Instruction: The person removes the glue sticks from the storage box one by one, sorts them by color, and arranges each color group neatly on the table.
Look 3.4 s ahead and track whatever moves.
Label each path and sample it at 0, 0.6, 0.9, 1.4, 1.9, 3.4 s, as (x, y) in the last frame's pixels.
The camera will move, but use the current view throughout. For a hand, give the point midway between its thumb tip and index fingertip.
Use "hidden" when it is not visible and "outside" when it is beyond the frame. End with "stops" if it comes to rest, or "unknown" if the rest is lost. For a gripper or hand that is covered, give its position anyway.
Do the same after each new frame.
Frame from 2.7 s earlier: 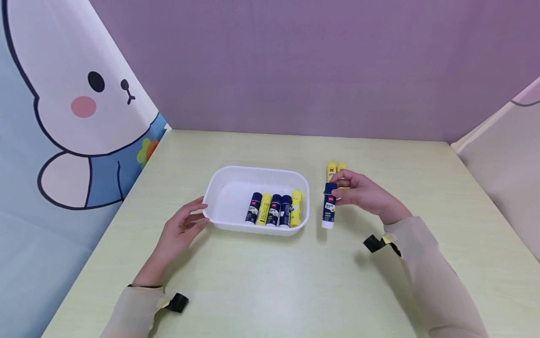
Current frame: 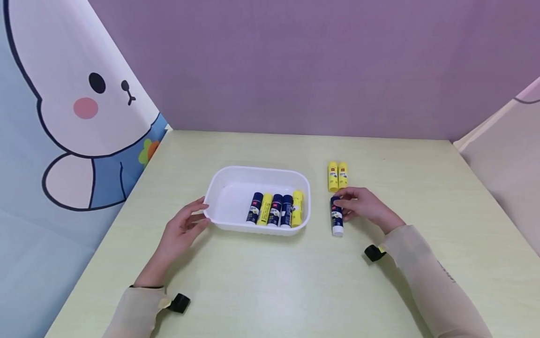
right hand: (333, 201) (335, 199) (338, 197) (341, 195) (337, 191) (293, 178)

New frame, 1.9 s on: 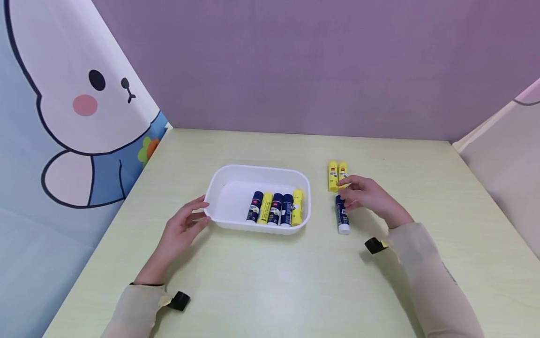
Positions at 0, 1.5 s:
right hand: (337, 190) (294, 177)

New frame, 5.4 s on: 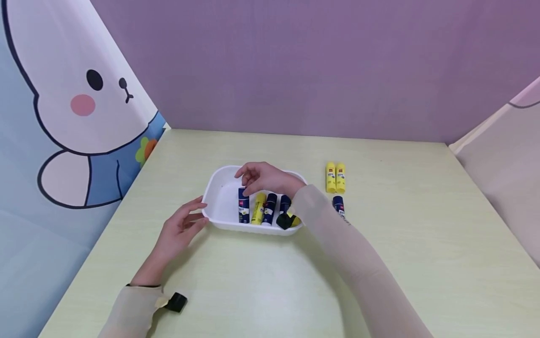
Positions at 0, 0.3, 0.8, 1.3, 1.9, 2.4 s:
dark blue glue stick: (244, 206) (243, 206) (244, 205) (250, 198) (263, 188) (272, 187)
right hand: (238, 186) (238, 187) (240, 187) (249, 179) (266, 168) (276, 165)

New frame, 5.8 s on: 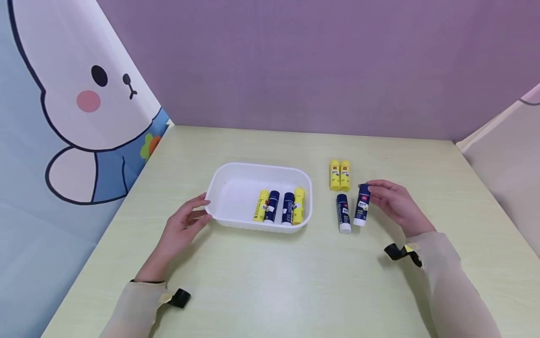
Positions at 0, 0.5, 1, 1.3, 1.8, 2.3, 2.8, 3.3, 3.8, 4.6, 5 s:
dark blue glue stick: (362, 205) (361, 209) (358, 212) stops
right hand: (367, 187) (364, 193) (357, 195) (356, 196) (357, 195) (356, 187) (345, 182) (325, 179) (304, 176) (276, 184) (266, 186)

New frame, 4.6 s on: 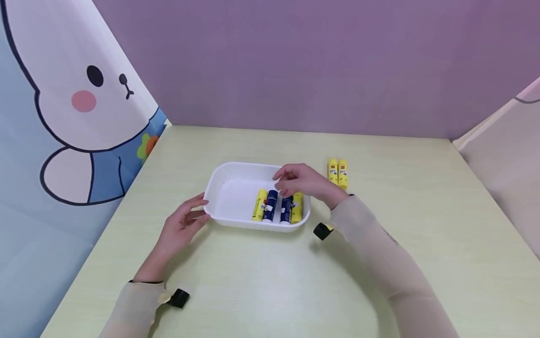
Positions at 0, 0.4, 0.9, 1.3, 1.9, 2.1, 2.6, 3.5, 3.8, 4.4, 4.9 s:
yellow glue stick: (259, 205) (259, 205) (259, 205) (249, 205) (238, 206) (236, 208) (230, 214) (237, 215) (243, 215) (245, 208) hidden
right hand: (274, 183) (264, 185) (259, 189) (248, 191) (233, 192) (229, 195) (225, 207) (228, 212) (232, 212) (235, 203) unknown

